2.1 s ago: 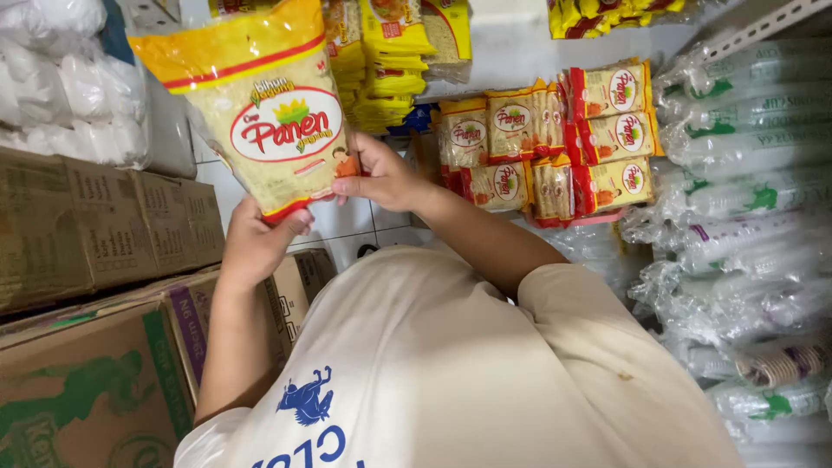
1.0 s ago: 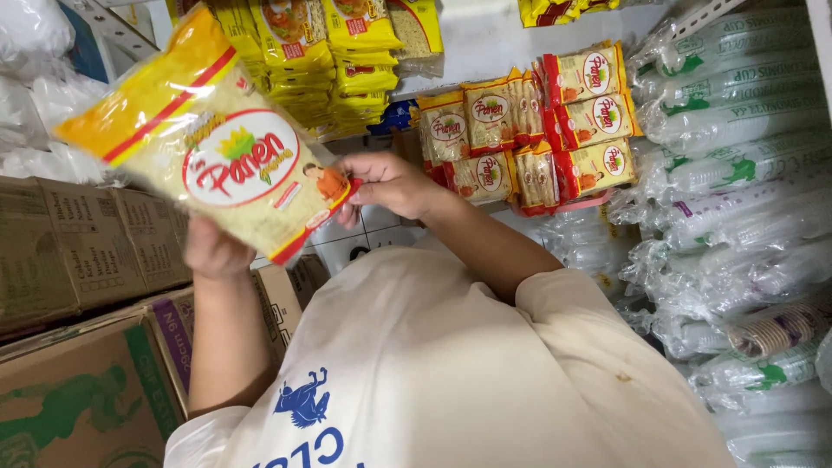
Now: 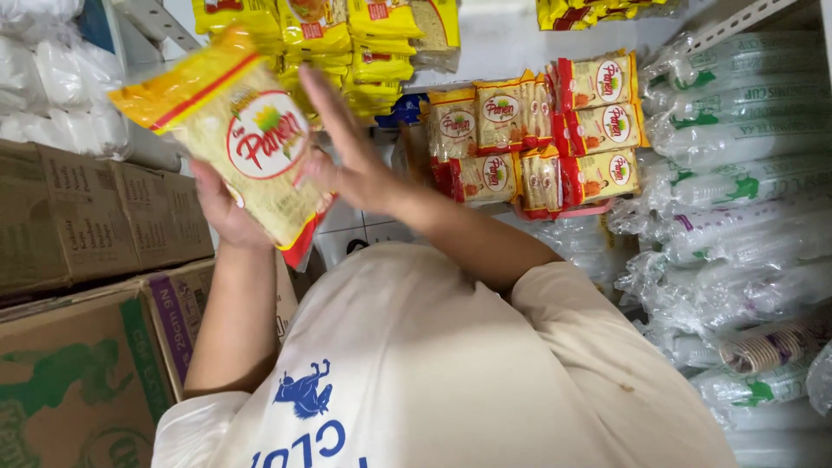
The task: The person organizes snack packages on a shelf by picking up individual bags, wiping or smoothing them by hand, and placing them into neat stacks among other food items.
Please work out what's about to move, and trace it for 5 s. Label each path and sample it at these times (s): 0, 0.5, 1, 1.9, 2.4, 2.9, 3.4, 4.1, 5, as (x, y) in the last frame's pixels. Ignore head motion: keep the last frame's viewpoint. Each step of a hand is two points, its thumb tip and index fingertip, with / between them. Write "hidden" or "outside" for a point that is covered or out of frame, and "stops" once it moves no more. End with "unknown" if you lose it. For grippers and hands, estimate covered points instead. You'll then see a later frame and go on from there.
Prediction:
yellow and red Panen noodle bag: (247, 140) (273, 109) (279, 154) (473, 79) outside outside outside stops
yellow and red Panen noodle bag: (605, 129) (605, 129) (605, 129) (605, 129) (605, 129) (605, 129) (605, 129) (605, 129) (615, 143)
left hand: (188, 171)/(232, 105) (409, 211)/(372, 126) (226, 153)/(155, 95) (471, 106)/(464, 56) outside outside (526, 57)/(525, 46) (518, 164)/(508, 168) (568, 160)/(571, 145)
right hand: (300, 167)/(311, 77) (342, 149)/(270, 133) (335, 165)/(274, 149) (523, 145)/(522, 95) outside outside (648, 102)/(647, 92) (541, 210)/(537, 207) (577, 159)/(570, 165)

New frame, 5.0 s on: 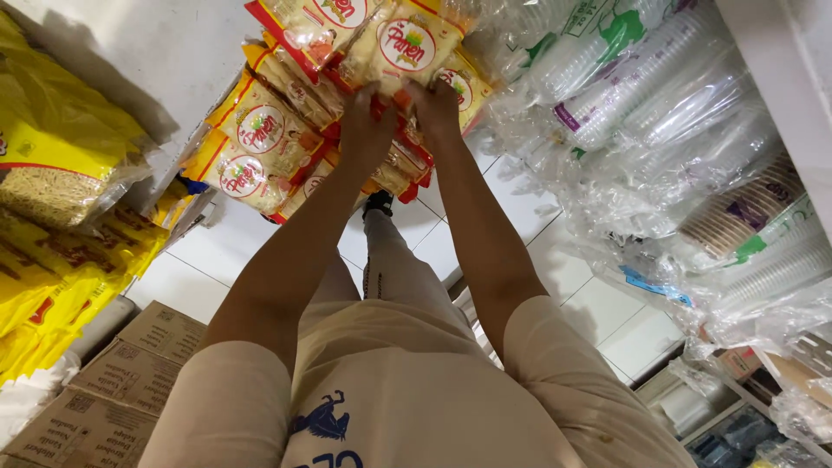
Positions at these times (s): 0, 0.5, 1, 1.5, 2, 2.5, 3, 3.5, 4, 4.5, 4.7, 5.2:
yellow and red Panen noodle bag: (403, 55) (369, 175) (314, 335) outside outside outside outside outside outside outside outside outside
left hand: (391, 105)/(378, 82) (322, 165)/(317, 141) (290, 271)/(293, 247) (152, 464)/(172, 427) outside outside outside outside outside outside outside outside
right hand: (407, 81)/(412, 87) (396, 197)/(388, 177) (346, 250)/(338, 225) (228, 396)/(218, 392) outside outside outside outside outside outside outside outside

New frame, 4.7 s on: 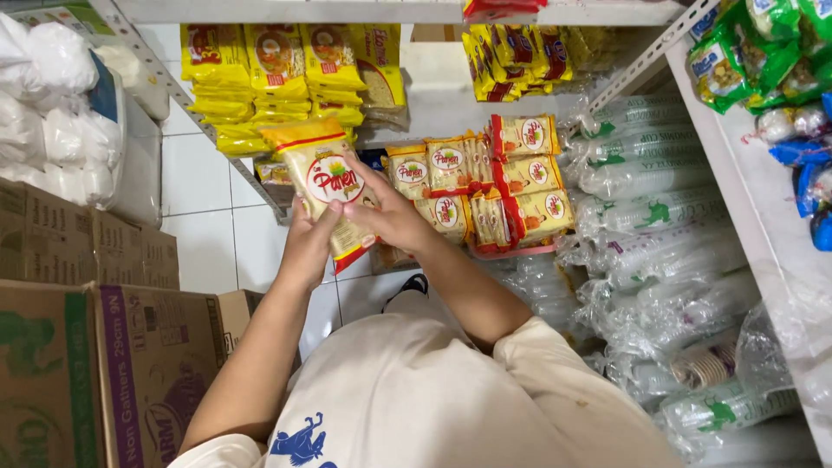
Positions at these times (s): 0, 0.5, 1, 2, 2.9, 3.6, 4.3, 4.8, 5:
yellow and red Panen noodle bag: (328, 190) (396, 81) outside outside outside hidden hidden hidden hidden
yellow and red Panen noodle bag: (524, 135) (524, 135) (524, 135) (524, 135) (524, 135) (524, 135) (515, 118) (522, 128) (509, 139)
left hand: (332, 199)/(322, 175) (387, 100)/(385, 69) outside outside outside (506, 108)/(505, 99) (494, 118)/(494, 96) (499, 140)/(493, 133) (495, 146)/(493, 143)
right hand: (344, 207)/(346, 155) (438, 118)/(437, 78) (527, 12)/outside outside outside (467, 162)/(457, 157) (504, 143)/(499, 144) (507, 152)/(503, 145) (502, 174)/(497, 161)

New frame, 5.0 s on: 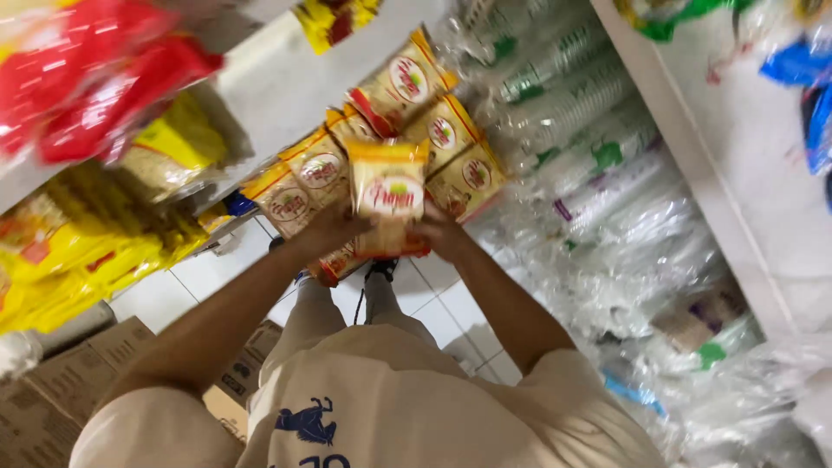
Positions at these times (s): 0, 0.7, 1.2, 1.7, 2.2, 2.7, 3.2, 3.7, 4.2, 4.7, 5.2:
yellow and red Panen noodle bag: (389, 198) (180, 422) outside outside outside outside outside outside (356, 48) (288, 28) outside
left hand: (373, 224)/(375, 204) (146, 379)/(133, 357) outside outside outside outside outside outside (108, 133)/(142, 125) (100, 130)/(127, 131) (107, 163)/(137, 166)
right hand: (411, 229)/(400, 203) (214, 324)/(209, 309) (99, 458)/(104, 461) outside outside outside outside (249, 436)/(254, 385) (393, 142)/(382, 94) (344, 123)/(356, 45) outside

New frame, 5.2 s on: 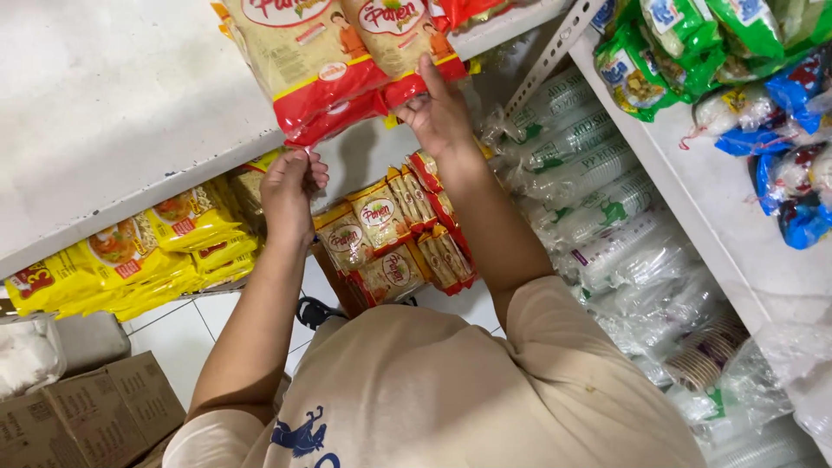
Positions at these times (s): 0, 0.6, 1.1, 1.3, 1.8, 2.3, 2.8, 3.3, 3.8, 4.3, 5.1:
yellow and red Panen noodle bag: (352, 278) (352, 278) (352, 278) (352, 278) (489, 135) (489, 143) (461, 216) (262, 466) outside outside outside
left hand: (298, 154)/(312, 159) (293, 147)/(307, 151) (375, 216)/(382, 218) (404, 211)/(404, 213) (435, 158)/(423, 143) (452, 176)/(438, 179) (425, 239)/(415, 218) (309, 343)/(298, 317) outside outside outside
right hand: (429, 61)/(417, 58) (408, 65)/(410, 71) (451, 204)/(451, 203) (455, 216)/(449, 214) (456, 191)/(453, 190) (457, 195)/(454, 191) (436, 251)/(432, 227) (345, 317)/(340, 290) (139, 417)/(141, 414) outside outside

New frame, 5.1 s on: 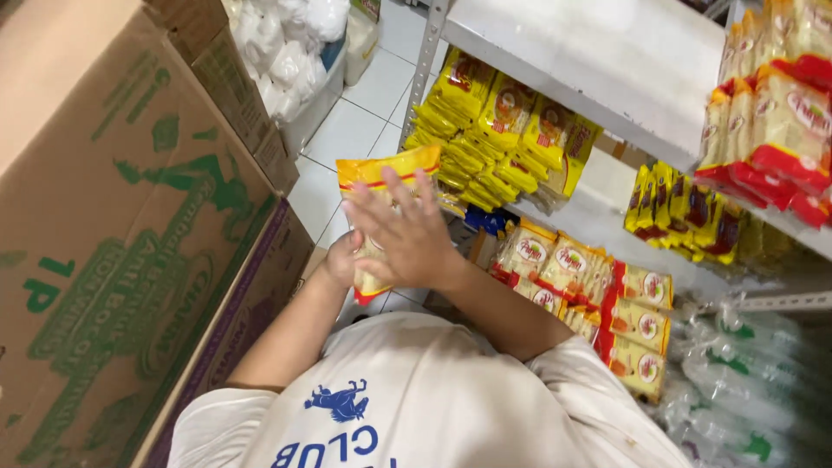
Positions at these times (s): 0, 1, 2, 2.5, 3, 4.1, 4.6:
yellow and red Panen noodle bag: (387, 218) (466, 180) (534, 253) (738, 292) outside outside hidden
left hand: (355, 229)/(401, 211) (521, 288)/(538, 209) (540, 278)/(543, 250) (749, 310)/(745, 277) outside outside (706, 355)/(727, 348)
right hand: (355, 263)/(352, 205) (498, 208)/(452, 156) (554, 274)/(567, 245) (743, 368)/(743, 333) outside outside (691, 420)/(691, 414)

